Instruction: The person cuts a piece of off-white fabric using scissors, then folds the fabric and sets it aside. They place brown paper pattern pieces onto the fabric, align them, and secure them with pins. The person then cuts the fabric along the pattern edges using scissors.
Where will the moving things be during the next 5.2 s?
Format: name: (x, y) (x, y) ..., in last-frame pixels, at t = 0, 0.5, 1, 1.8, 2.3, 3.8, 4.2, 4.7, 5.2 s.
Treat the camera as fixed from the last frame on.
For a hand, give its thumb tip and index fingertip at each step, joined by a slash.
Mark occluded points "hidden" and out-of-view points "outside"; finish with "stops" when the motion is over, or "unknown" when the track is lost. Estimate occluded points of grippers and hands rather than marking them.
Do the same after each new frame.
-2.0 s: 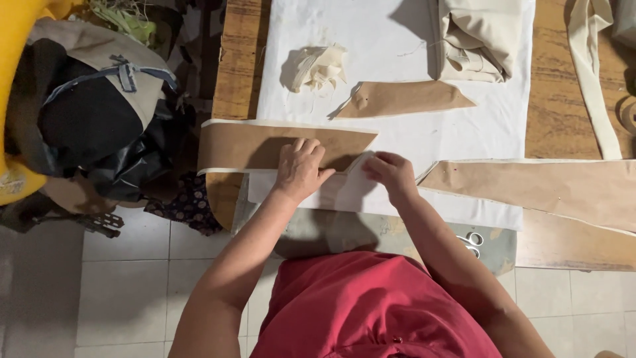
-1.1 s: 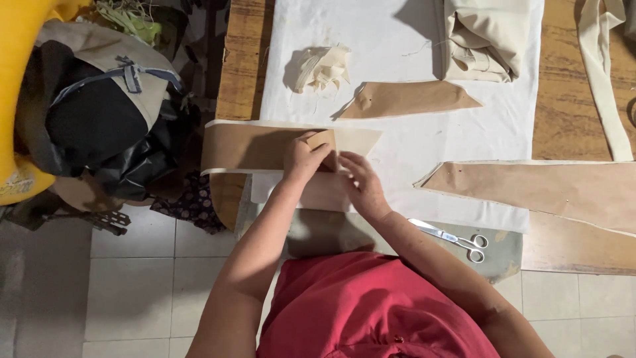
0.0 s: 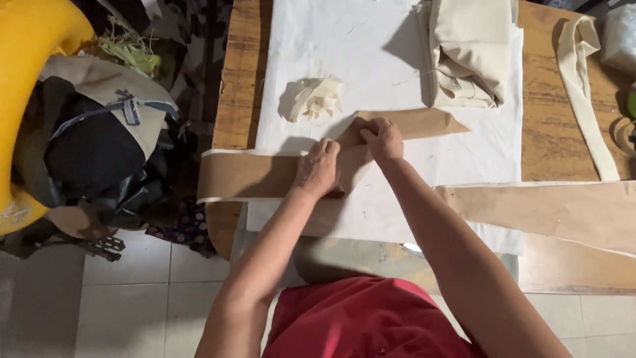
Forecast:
left hand: (338, 170)/(335, 154) (344, 160)/(361, 143) (340, 162)/(359, 141) (411, 174)/(415, 162) (407, 173)/(401, 154) (411, 169)/(409, 154) (440, 155)/(438, 126) (445, 155)/(443, 126) (413, 125)/(414, 122)
right hand: (362, 132)/(369, 125) (363, 129)/(368, 123) (366, 122)/(368, 120) (600, 175)/(599, 167) outside (500, 130)/(500, 124) (451, 126)/(455, 121) (463, 124)/(466, 120) (501, 153)/(495, 153)

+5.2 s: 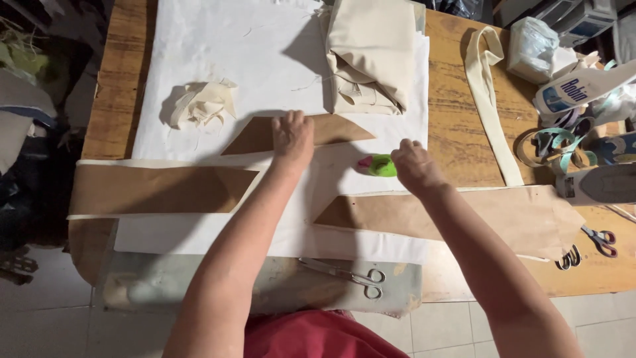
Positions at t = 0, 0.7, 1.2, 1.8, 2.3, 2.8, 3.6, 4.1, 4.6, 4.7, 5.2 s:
short brown paper pattern: (298, 132) (300, 131) (277, 73) (244, 58) stops
green and pink pincushion: (383, 165) (388, 165) (398, 146) stops
left hand: (307, 134)/(308, 131) (288, 149)/(288, 116) (258, 73)/(267, 56) (288, 153)/(267, 127) (215, 172)/(205, 164) (312, 220)/(313, 202) (325, 219)/(331, 213) (330, 223)/(333, 210) (332, 219)/(331, 205) (331, 211)/(331, 201) (315, 203)/(318, 197)
right hand: (400, 162)/(396, 162) (387, 175)/(392, 148) (388, 158)/(418, 137) (324, 148)/(327, 146) (312, 159)/(312, 146) (431, 241)/(438, 240) (356, 200)/(360, 201) (415, 147)/(417, 147) (392, 179)/(395, 173) (350, 215)/(357, 207) (343, 228)/(348, 217)

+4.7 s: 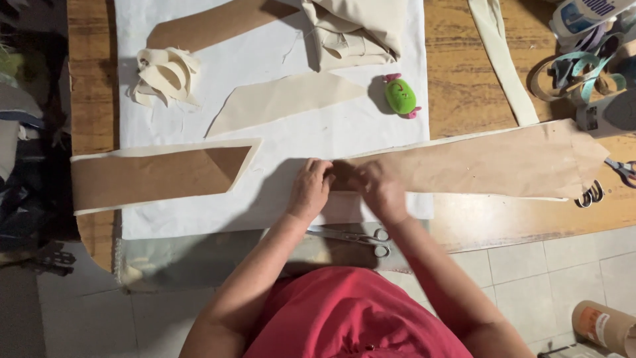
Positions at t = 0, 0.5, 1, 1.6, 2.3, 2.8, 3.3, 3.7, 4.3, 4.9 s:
long narrow brown paper pattern: (159, 177) (159, 177) (159, 177) (159, 177) (155, 170) (157, 168) (124, 163) (129, 170) (115, 170) (112, 175)
wide tapered brown paper pattern: (479, 165) (479, 165) (490, 164) (519, 163) (516, 167) (493, 172) (493, 172) (493, 172) (543, 166) (539, 167)
left hand: (332, 177)/(330, 168) (313, 172)/(316, 166) (349, 176)/(354, 165) (344, 197)/(352, 180) (203, 167)/(201, 157) (233, 175)/(205, 159) (136, 172)/(129, 173) (140, 177)/(142, 180) (134, 179)/(137, 188) (128, 183)/(134, 188)
right hand: (352, 180)/(358, 171) (346, 194)/(350, 182) (413, 179)/(416, 174) (415, 178)/(430, 158) (449, 179)/(484, 165) (315, 199)/(318, 192) (268, 170)/(278, 154) (381, 191)/(398, 172) (472, 176)/(484, 174) (456, 187)/(474, 166)

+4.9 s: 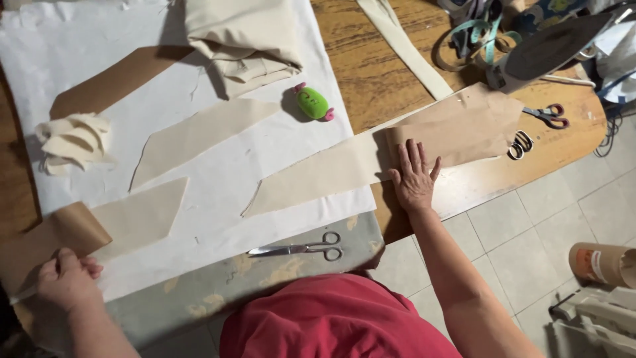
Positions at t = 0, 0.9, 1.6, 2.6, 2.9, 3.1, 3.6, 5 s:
long narrow brown paper pattern: (52, 247) (57, 234) (96, 236) stops
large black-handled shears: (520, 145) (520, 145) (519, 130) (450, 119) (451, 133) stops
left hand: (65, 251)/(72, 254) (69, 251)/(71, 255) (156, 245)/(183, 261) (177, 232)/(171, 234) (154, 194)/(141, 194) (154, 179)/(147, 177) (152, 170)/(148, 179) (125, 177)/(128, 189)
right hand: (391, 169)/(402, 145) (481, 165)/(500, 139) (513, 142)/(523, 119) (452, 126)/(468, 122) (387, 150)/(389, 141) (295, 192)/(291, 187) (252, 241)/(249, 236) (233, 94)/(233, 93)

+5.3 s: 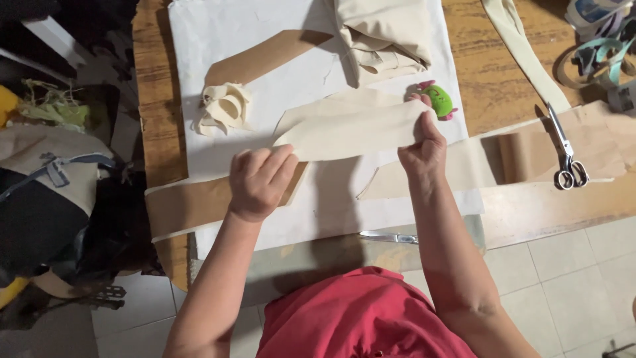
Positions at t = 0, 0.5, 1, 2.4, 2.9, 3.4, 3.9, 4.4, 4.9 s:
short off-white fabric piece: (353, 131) (366, 156) (361, 185) (343, 117) (329, 121) (317, 126) stops
short off-white fabric piece: (333, 101) (333, 101) (333, 101) (333, 101) (333, 101) (333, 101) (373, 63) (369, 80) (367, 94)
left hand: (293, 158)/(296, 158) (298, 171)/(296, 175) (301, 201)/(299, 202) (279, 140)/(281, 143) (364, 117)/(362, 117) (347, 117)/(347, 105) (351, 116)/(357, 120) (361, 122)/(357, 120) (357, 120)/(357, 117)
right hand: (425, 112)/(426, 95) (448, 140)/(446, 124) (422, 182)/(430, 171) (406, 97)/(412, 88) (403, 99)/(406, 98) (395, 111)/(399, 103) (378, 110)/(383, 108) (367, 122)/(377, 111) (366, 118)/(370, 116)

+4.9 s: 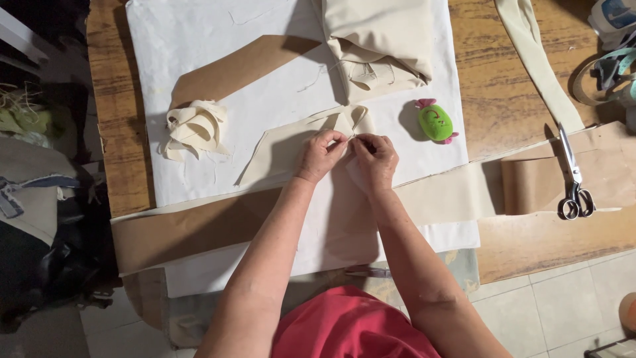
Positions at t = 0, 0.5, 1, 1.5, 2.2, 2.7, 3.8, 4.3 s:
short off-white fabric piece: (296, 147) (295, 146) (294, 145) (293, 146) (295, 147) (295, 147) (307, 139) (338, 104)
short off-white fabric piece: (356, 119) (360, 118) (365, 122) (354, 126) (354, 126) (354, 126) (356, 127) (481, 145)
left hand: (345, 143)/(345, 140) (345, 143)/(345, 139) (345, 145)/(345, 138) (345, 143)/(345, 144) (346, 146)/(347, 147) (347, 147)/(347, 145) (321, 131)/(317, 132) (314, 94)/(300, 108)
right hand: (356, 140)/(360, 138) (361, 140)/(372, 135) (392, 123)/(403, 121) (356, 148)/(363, 147) (353, 155)/(355, 152) (354, 149)/(359, 145) (381, 133)/(382, 117) (555, 159)/(568, 123)

